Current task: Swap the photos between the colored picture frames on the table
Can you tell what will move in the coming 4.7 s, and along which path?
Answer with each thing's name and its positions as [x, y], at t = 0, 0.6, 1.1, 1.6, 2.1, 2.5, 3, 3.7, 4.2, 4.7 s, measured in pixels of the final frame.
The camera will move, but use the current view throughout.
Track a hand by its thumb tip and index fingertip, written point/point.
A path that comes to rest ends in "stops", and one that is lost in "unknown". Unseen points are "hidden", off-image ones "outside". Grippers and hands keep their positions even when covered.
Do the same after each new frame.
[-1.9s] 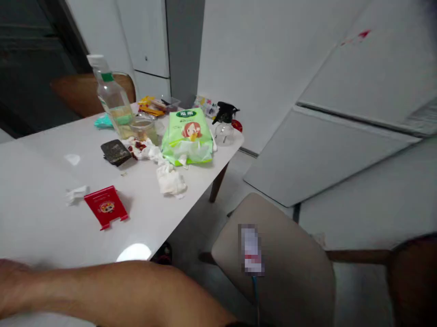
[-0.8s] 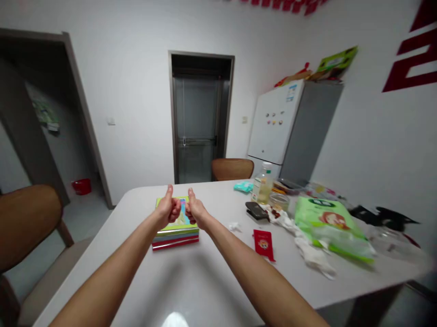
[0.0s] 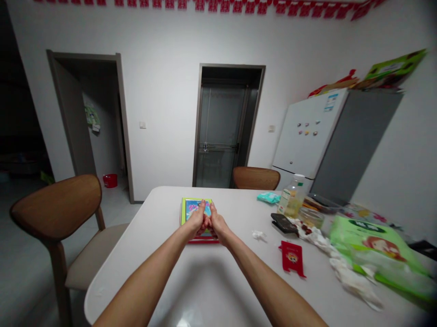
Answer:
green picture frame: [199, 216] [201, 215] [213, 212] [225, 278] [217, 283] stops
photo of woman in yellow dress: [197, 213] [201, 215] [212, 211] hidden hidden hidden hidden hidden hidden hidden
brown backing board with stand: hidden hidden hidden [227, 290] [216, 291] [211, 288] stops
left hand: [202, 199]/[206, 222] [197, 220]/[194, 218] [205, 237]/[202, 222] [212, 254]/[212, 245] [197, 281]/[190, 253] [189, 286]/[183, 256] [190, 292]/[183, 260] [192, 285]/[186, 257] stops
right hand: [212, 203]/[210, 223] [217, 216]/[218, 224] [229, 211]/[229, 212] outside/[228, 306] outside/[184, 311] outside/[189, 314] [229, 271]/[225, 270] [195, 278]/[194, 284] [223, 310]/[209, 308] [213, 282]/[208, 278]

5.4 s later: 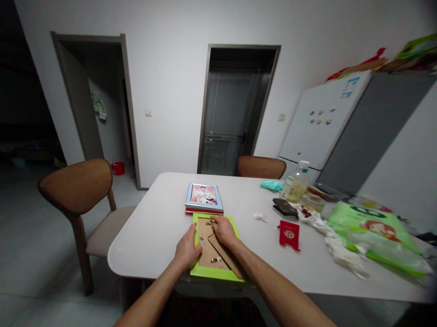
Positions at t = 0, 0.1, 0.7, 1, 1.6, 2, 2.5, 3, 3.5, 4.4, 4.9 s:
green picture frame: [216, 243] [216, 244] [222, 247] [224, 246] [224, 248] [221, 246] [232, 252] stops
photo of woman in yellow dress: hidden hidden hidden [220, 238] [224, 247] [217, 241] [198, 246] [200, 250] [199, 248] [222, 248] [234, 248]
brown backing board with stand: [215, 243] [216, 244] [217, 239] [190, 236] [171, 247] stops
left hand: [198, 244]/[196, 222] [198, 244]/[196, 223] [205, 236]/[203, 230] [177, 231]/[179, 235] [166, 240]/[163, 224] [238, 268]/[238, 240] [180, 252]/[180, 238] [183, 261]/[182, 248] [202, 284]/[212, 255] [221, 270]/[213, 244] [222, 296]/[223, 264]
right hand: [213, 222]/[211, 221] [217, 228]/[215, 224] [222, 244]/[221, 245] [211, 239]/[209, 229] [244, 244]/[243, 228] [234, 238]/[240, 221] [253, 245]/[253, 236] [254, 247]/[254, 240] [219, 245]/[215, 232] unknown

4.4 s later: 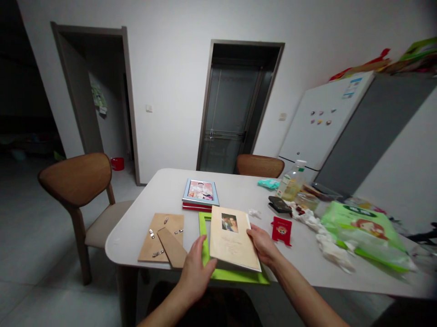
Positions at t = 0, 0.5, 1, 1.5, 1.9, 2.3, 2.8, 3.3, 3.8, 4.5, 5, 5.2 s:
green picture frame: [226, 245] [225, 245] [224, 243] [225, 243] [225, 243] [225, 243] [216, 241] [215, 241] [215, 241] [215, 242] [214, 244] [214, 246]
photo of woman in yellow dress: [215, 240] [227, 240] [224, 242] [226, 242] [226, 242] hidden hidden hidden hidden hidden hidden hidden
brown backing board with stand: [163, 238] [163, 238] [163, 238] [166, 236] [182, 233] [224, 244] [218, 241] [215, 241] [217, 241] [214, 241] [212, 244] [213, 245]
left hand: [213, 259]/[206, 236] [213, 284]/[215, 255] [213, 286]/[216, 261] [150, 268]/[154, 244] [171, 257]/[174, 240] [222, 273]/[220, 257] [215, 277]/[213, 265] [210, 280]/[210, 263] [210, 279]/[210, 262] [207, 280]/[209, 261] [206, 283]/[208, 265] [206, 285]/[208, 262]

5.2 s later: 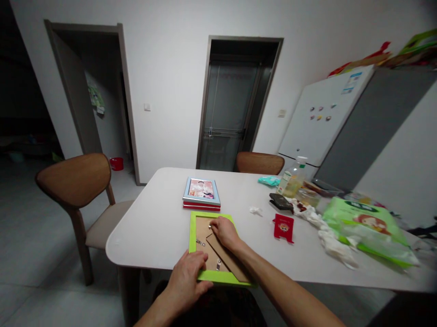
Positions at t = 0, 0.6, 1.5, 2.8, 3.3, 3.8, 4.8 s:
green picture frame: [216, 245] [214, 246] [217, 223] [263, 233] [264, 229] stops
brown backing board with stand: [216, 245] [213, 245] [215, 221] hidden hidden hidden hidden
light blue picture frame: [201, 190] [201, 190] [201, 190] [201, 190] [201, 190] [202, 196] [209, 240]
left hand: [209, 285]/[210, 262] [207, 287]/[209, 259] [218, 255]/[217, 247] [251, 255]/[248, 244] [229, 229]/[223, 216] unknown
right hand: [211, 225]/[210, 229] [210, 219]/[210, 218] [222, 232]/[216, 229] [284, 233]/[278, 227] [235, 209]/[233, 202] [209, 213]/[205, 206] [228, 242]/[223, 230]

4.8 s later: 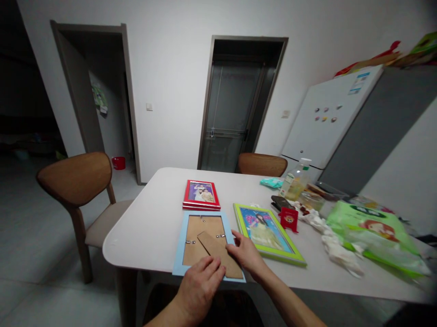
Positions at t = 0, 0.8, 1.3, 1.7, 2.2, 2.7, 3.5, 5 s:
brown backing board with stand: [207, 243] [205, 245] [204, 244] [203, 242] [202, 242] [201, 245] [199, 241] [148, 242]
left hand: [219, 278]/[226, 268] [202, 286]/[200, 273] [202, 287]/[200, 272] [202, 287]/[200, 273] [202, 287]/[198, 275] [200, 288]/[199, 273] [197, 271]/[197, 251] [221, 262]/[223, 239]
right hand: [227, 245]/[222, 232] [223, 237]/[219, 236] [208, 266]/[203, 265] [201, 253]/[198, 253] [190, 240]/[188, 242] [201, 222]/[200, 222] [208, 248]/[204, 235] [226, 227]/[229, 212]

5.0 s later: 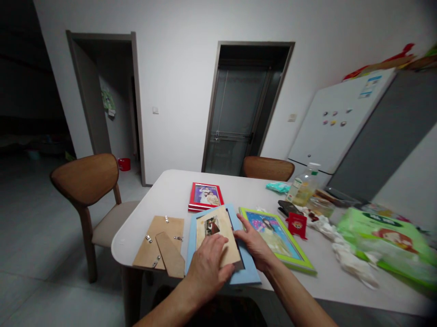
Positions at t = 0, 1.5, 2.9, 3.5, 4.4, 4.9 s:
pink photo of person in white: [218, 236] [184, 237] [217, 246] [218, 248] hidden hidden
brown backing board with stand: [161, 243] [161, 243] [161, 243] [163, 241] [217, 246] [217, 245]
left hand: [228, 265]/[230, 242] [186, 268]/[193, 240] [209, 282]/[209, 264] [148, 270]/[154, 248] [212, 273]/[214, 262] [212, 287]/[212, 268]
right hand: [233, 230]/[236, 215] [199, 237]/[200, 218] [225, 236]/[227, 235] [170, 268]/[174, 253] [237, 269]/[226, 257] [234, 251]/[228, 243]

